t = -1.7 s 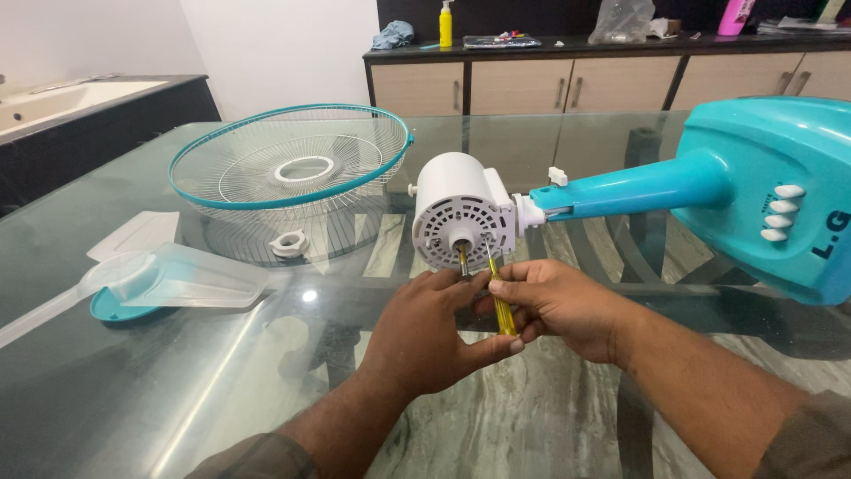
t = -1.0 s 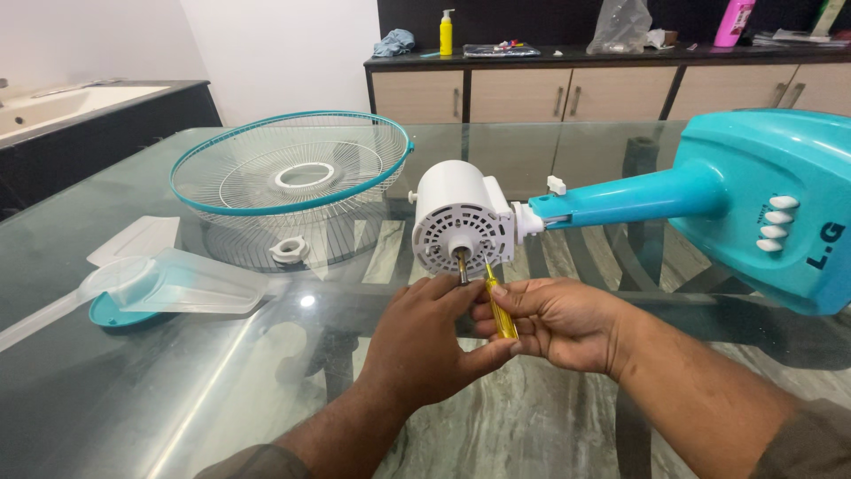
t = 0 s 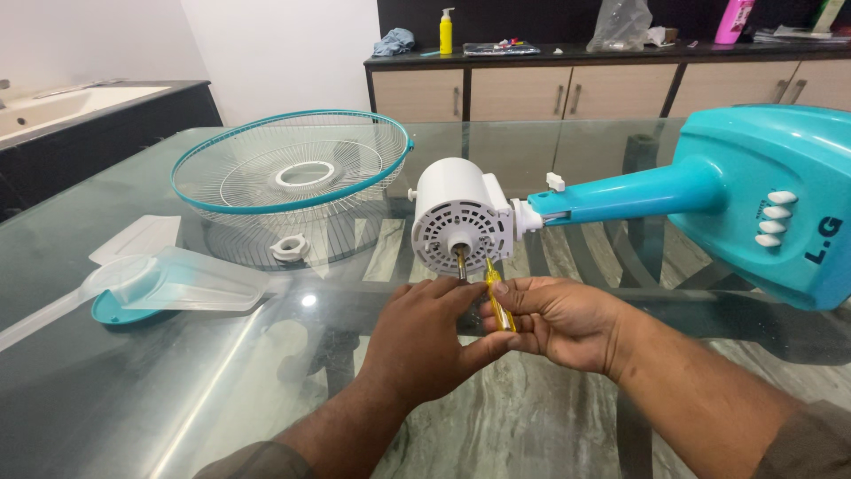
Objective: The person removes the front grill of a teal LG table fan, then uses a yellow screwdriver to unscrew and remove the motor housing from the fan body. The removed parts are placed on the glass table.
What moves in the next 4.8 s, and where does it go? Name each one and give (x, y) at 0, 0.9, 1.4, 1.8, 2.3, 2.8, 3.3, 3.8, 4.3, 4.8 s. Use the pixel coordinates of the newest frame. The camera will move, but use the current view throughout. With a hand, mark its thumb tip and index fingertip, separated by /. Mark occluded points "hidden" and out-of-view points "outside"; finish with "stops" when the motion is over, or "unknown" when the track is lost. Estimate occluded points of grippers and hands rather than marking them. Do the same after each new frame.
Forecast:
left hand: (511, 348)/(481, 295) (507, 347)/(472, 300) (511, 343)/(470, 307) (508, 348)/(468, 306) (511, 351)/(462, 301) (514, 349)/(452, 281) (517, 349)/(452, 277) (513, 354)/(445, 260) stops
right hand: (501, 281)/(487, 297) (501, 287)/(487, 298) (517, 286)/(482, 296) (507, 285)/(486, 298) (515, 284)/(485, 293) (518, 284)/(487, 291) (508, 280)/(488, 292) (501, 287)/(491, 296) (509, 283)/(487, 294) (522, 282)/(490, 290)

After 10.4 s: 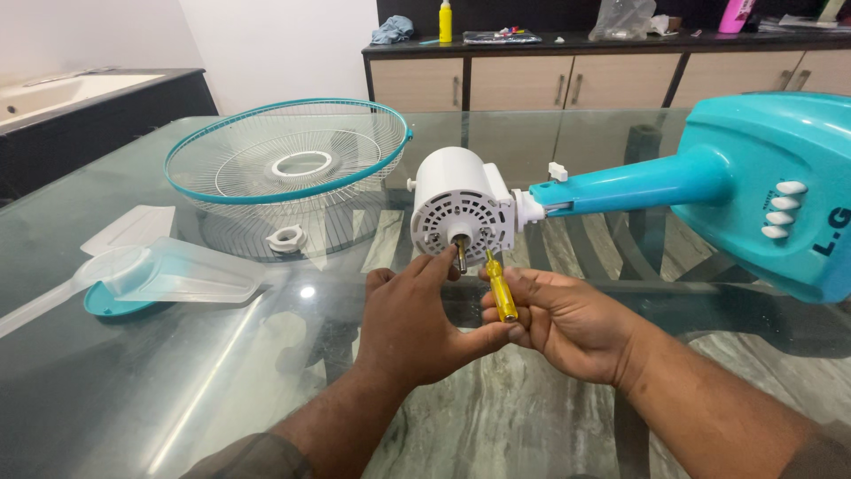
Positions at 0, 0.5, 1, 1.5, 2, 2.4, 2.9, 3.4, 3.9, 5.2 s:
yellow screwdriver: (497, 281) (498, 283) (494, 285) (490, 286) (494, 295) (460, 265) (396, 243) (401, 246) (400, 246) (472, 284)
left hand: (512, 342)/(447, 249) (512, 345)/(445, 250) (485, 277)/(455, 299) (498, 297)/(490, 314) (498, 308)/(490, 326) (461, 292)/(469, 306) (398, 269)/(391, 276) (403, 271)/(394, 277) (398, 270)/(391, 276) (436, 310)/(424, 302)
right hand: (514, 268)/(486, 280) (508, 272)/(492, 284) (507, 273)/(483, 278) (498, 269)/(482, 281) (496, 274)/(486, 282) (512, 259)/(490, 279) (493, 237)/(486, 248) (480, 228)/(482, 236) (478, 243)/(480, 252) (487, 275)/(468, 274)

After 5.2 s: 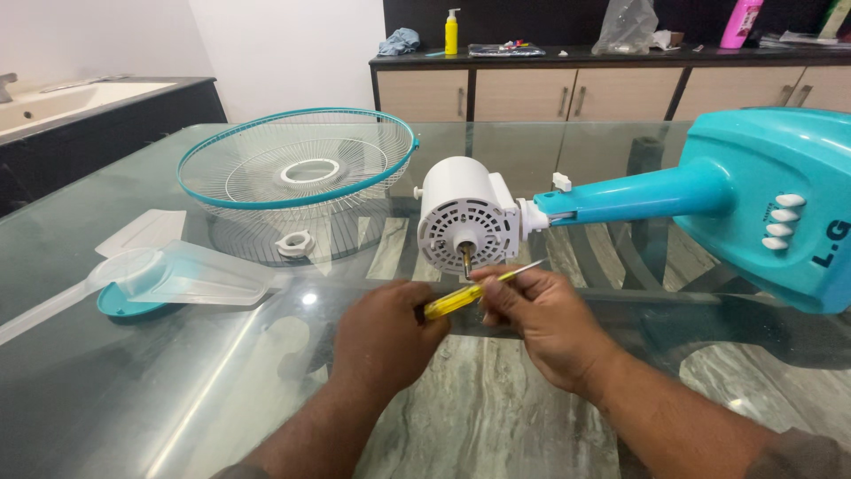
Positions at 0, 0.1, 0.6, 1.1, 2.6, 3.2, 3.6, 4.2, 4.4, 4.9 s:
yellow screwdriver: (476, 290) (502, 281) (495, 290) (488, 293) (451, 297) (453, 299) (455, 296) stops
left hand: (441, 315)/(429, 307) (414, 296)/(401, 295) (351, 295)/(339, 292) (418, 294)/(401, 282) (465, 347)/(449, 318) (465, 347)/(449, 317) (464, 342)/(445, 316) (468, 340)/(443, 314) (468, 340)/(441, 316) (449, 302)/(435, 305)
right hand: (491, 281)/(472, 281) (519, 255)/(497, 271) (508, 259)/(490, 283) (496, 265)/(478, 286) (461, 286)/(438, 306) (462, 283)/(442, 308) (470, 286)/(447, 300) (468, 285)/(450, 297) (464, 284)/(445, 298) (458, 292)/(450, 299)

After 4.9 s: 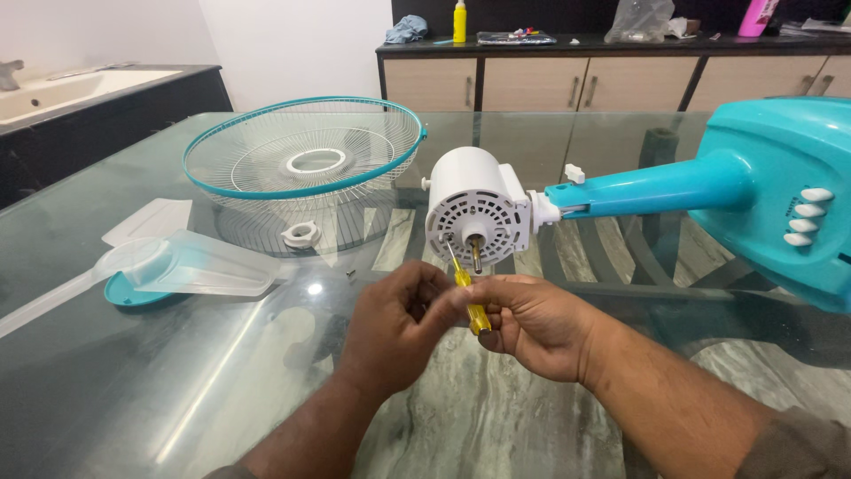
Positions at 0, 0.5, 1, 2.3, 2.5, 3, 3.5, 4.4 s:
yellow screwdriver: (467, 287) (534, 263) (540, 268) (541, 261) (541, 261) (535, 264) (535, 267) (544, 258)
small metal screw: (443, 238) (443, 238) (443, 238) hidden hidden (328, 263) (329, 271) (331, 285)
left hand: (458, 295)/(443, 298) (414, 259)/(423, 278) (434, 260)/(436, 271) (446, 233)/(456, 243) (449, 241)/(454, 251) (336, 272)/(323, 272) (336, 279)/(324, 281) (482, 275)/(465, 269)
right hand: (466, 285)/(458, 292) (546, 280)/(518, 273) (539, 285)/(540, 292) (536, 277)/(536, 282) (535, 276)/(536, 281) (531, 280)/(532, 287) (531, 285)/(535, 287) (537, 272)/(540, 278)

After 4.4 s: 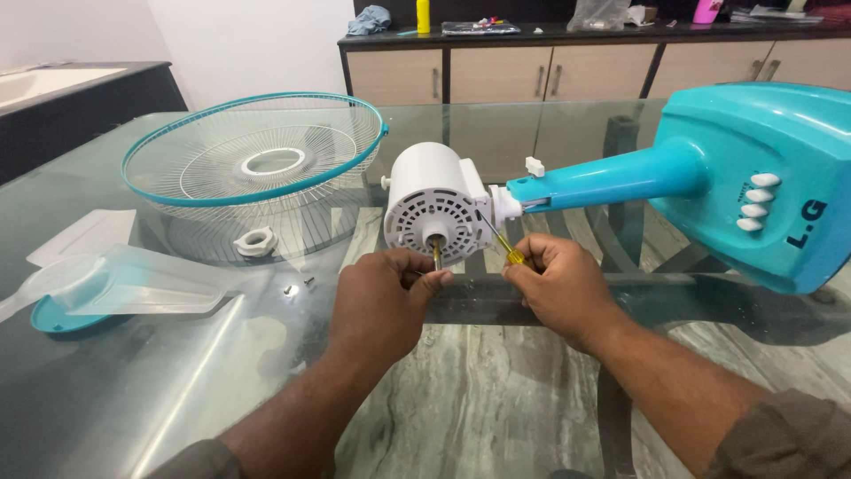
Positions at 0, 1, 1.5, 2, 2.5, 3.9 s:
yellow screwdriver: (513, 254) (519, 261) (515, 256) (475, 291) (447, 281) (444, 273)
left hand: (449, 276)/(433, 270) (444, 277)/(433, 276) (449, 292)/(438, 290) (467, 318)/(442, 273) (458, 331)/(443, 267) (455, 311)/(441, 272)
right hand: (507, 269)/(510, 275) (509, 275)/(505, 273) (512, 268)/(510, 263) (469, 268)/(459, 280) (454, 258)/(431, 277) (454, 263)/(437, 277)

